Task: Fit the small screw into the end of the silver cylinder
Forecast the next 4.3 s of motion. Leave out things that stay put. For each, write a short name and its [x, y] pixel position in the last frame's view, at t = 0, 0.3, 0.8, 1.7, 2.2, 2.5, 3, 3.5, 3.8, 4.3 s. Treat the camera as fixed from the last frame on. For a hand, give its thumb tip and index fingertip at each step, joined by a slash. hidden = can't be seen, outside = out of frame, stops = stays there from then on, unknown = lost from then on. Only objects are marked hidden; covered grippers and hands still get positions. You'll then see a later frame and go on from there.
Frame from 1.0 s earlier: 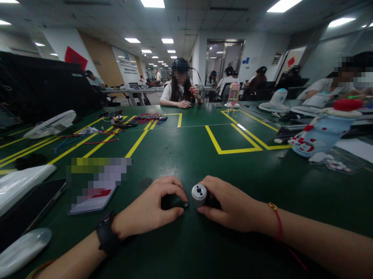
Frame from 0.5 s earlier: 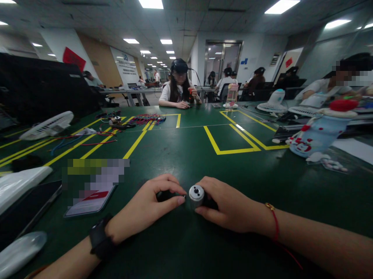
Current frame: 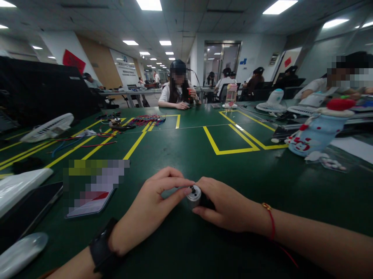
small metal screw: [192, 188] [193, 189] [194, 190] [194, 190] [194, 190] [186, 185] [185, 206] stops
left hand: [186, 188]/[197, 186] [189, 190]/[199, 186] [180, 184]/[185, 185] [185, 187]/[196, 184] [191, 189]/[197, 191] [184, 185]/[188, 186] [185, 207]/[186, 208] [176, 183]/[182, 184] [174, 185]/[181, 185] [179, 206]/[184, 199]

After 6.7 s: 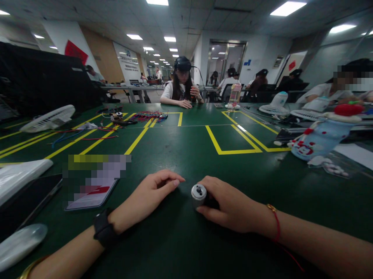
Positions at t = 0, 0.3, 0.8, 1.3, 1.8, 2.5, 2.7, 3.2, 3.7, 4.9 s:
small metal screw: [199, 189] [199, 189] [199, 187] [185, 197] [184, 202] [184, 202] [184, 202] [184, 202] [186, 198] [197, 188]
left hand: [179, 181]/[185, 182] [184, 181]/[191, 179] [196, 184]/[202, 186] [183, 197]/[189, 196] [182, 189]/[189, 189] [171, 177]/[181, 175] [173, 181]/[181, 181] [179, 205]/[184, 199] [186, 200]/[187, 199] [195, 188]/[205, 184]

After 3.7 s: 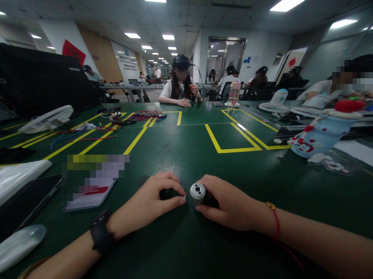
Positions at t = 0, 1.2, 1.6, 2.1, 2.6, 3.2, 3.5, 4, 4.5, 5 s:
small metal screw: [185, 197] [196, 187] [197, 187] [197, 188] [197, 188] [197, 188] [197, 186] [191, 181] [188, 201] [185, 203]
left hand: [185, 199]/[186, 198] [194, 187]/[204, 183] [187, 188]/[198, 186] [175, 175]/[181, 177] [180, 178]/[185, 179] [197, 187]/[203, 187] [196, 184]/[202, 188] [188, 180]/[194, 182] [188, 200]/[191, 205] [172, 173]/[178, 172]

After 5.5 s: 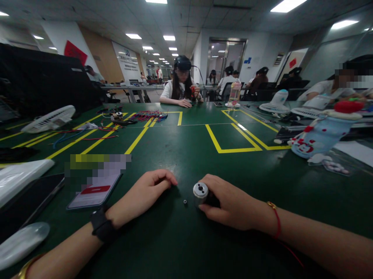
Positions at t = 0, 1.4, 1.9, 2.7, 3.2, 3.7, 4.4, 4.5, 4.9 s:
small metal screw: [185, 201] [199, 185] [198, 187] [199, 188] [199, 188] [198, 185] [188, 189] [185, 195] [185, 201]
left hand: [172, 180]/[177, 185] [194, 185]/[202, 187] [185, 189]/[201, 188] [173, 173]/[178, 171] [185, 182]/[194, 183] [197, 184]/[200, 189] [185, 187]/[189, 191] [186, 192]/[189, 197] [184, 197]/[188, 201]

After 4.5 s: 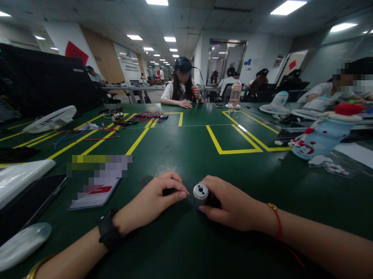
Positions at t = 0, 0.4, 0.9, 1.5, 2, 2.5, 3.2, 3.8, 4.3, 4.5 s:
small metal screw: [187, 196] [187, 202] [187, 203] [187, 203] [191, 188] [199, 185] [199, 188] stops
left hand: [188, 193]/[191, 198] [186, 198]/[190, 202] [169, 170]/[175, 165] [184, 203]/[189, 199] [189, 189]/[194, 191] [194, 185]/[204, 185] [188, 189]/[202, 188] [171, 170]/[177, 167] [183, 181]/[189, 179] [194, 186]/[202, 186]

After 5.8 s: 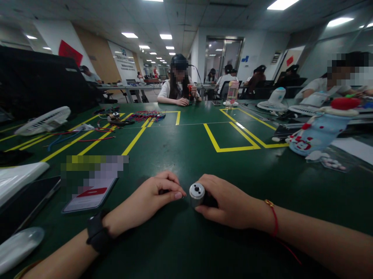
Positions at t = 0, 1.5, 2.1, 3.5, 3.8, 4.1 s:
small metal screw: [184, 197] [183, 201] [188, 188] [195, 187] stops
left hand: [183, 193]/[186, 202] [179, 204]/[183, 199] [185, 189]/[189, 189] [184, 192]/[198, 186] [176, 177]/[183, 179] [173, 173]/[180, 174]

